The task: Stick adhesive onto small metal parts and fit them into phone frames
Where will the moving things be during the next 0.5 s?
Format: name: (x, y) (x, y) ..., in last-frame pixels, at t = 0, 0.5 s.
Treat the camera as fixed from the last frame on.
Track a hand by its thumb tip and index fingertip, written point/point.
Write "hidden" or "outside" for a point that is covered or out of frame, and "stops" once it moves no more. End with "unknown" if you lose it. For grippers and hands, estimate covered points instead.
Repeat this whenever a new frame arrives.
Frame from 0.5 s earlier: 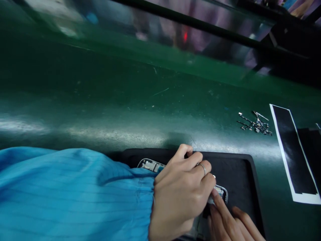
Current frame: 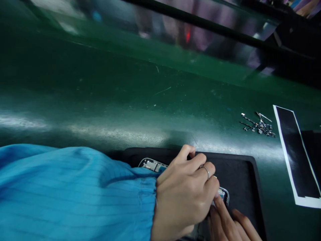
left hand: (212, 176)/(206, 196) (219, 190)/(213, 192)

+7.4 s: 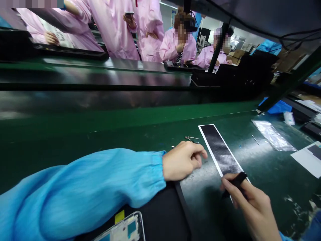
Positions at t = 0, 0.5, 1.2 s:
black tweezers: (234, 185) (238, 196) (254, 214)
left hand: (200, 163)/(206, 163) (226, 202)/(236, 202) (240, 236)/(242, 235)
right hand: (224, 183)/(220, 183) (223, 196)/(220, 209) (237, 221)/(234, 231)

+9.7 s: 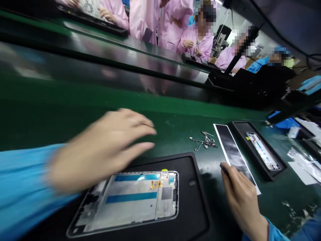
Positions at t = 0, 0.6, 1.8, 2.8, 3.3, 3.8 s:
black tweezers: (225, 171) (224, 158) (230, 164) (197, 185) hidden hidden
small metal part: hidden hidden (211, 152) (160, 182) (162, 175) (163, 171)
left hand: (166, 143)/(164, 139) (194, 141)/(193, 143) (219, 156)/(216, 142) (166, 180)/(168, 192) (160, 172)/(155, 183) (159, 169)/(155, 180)
right hand: (226, 173)/(220, 164) (221, 158)/(217, 153) (216, 159)/(215, 166) (176, 190)/(173, 203) unknown

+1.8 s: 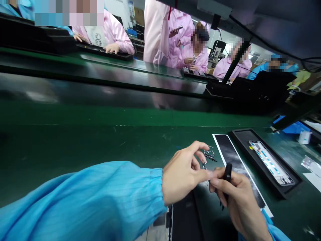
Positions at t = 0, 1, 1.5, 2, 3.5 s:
black tweezers: (226, 183) (183, 212) hidden hidden hidden
small metal part: (205, 168) (145, 208) (151, 198) (156, 191) hidden
left hand: (213, 173)/(210, 157) (151, 206)/(151, 222) (152, 193)/(146, 206) (152, 189)/(146, 203) (145, 190)/(148, 203)
right hand: (211, 177)/(210, 184) (162, 219)/(156, 235) unknown

